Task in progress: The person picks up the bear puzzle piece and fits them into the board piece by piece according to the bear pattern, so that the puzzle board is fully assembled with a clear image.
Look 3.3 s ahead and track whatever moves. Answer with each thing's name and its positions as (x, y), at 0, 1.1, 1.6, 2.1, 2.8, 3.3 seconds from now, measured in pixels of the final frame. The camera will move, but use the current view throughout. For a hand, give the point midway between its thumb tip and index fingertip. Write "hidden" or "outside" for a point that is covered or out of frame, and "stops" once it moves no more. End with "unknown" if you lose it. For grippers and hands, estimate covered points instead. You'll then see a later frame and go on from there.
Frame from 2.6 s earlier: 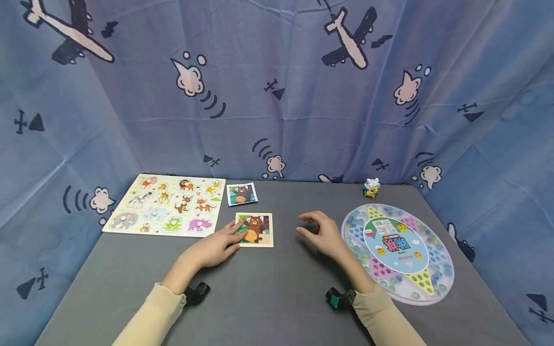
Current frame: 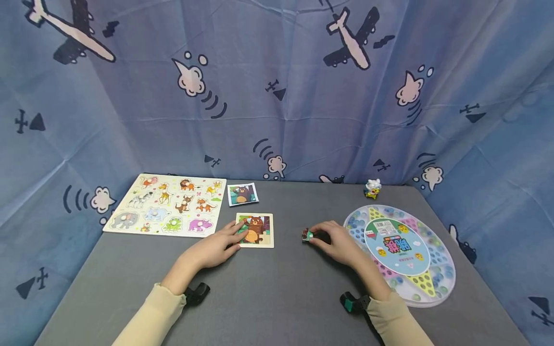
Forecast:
small brown and green jigsaw piece: (307, 235) (272, 230) (267, 237) stops
right hand: (318, 235) (283, 231) (275, 238) stops

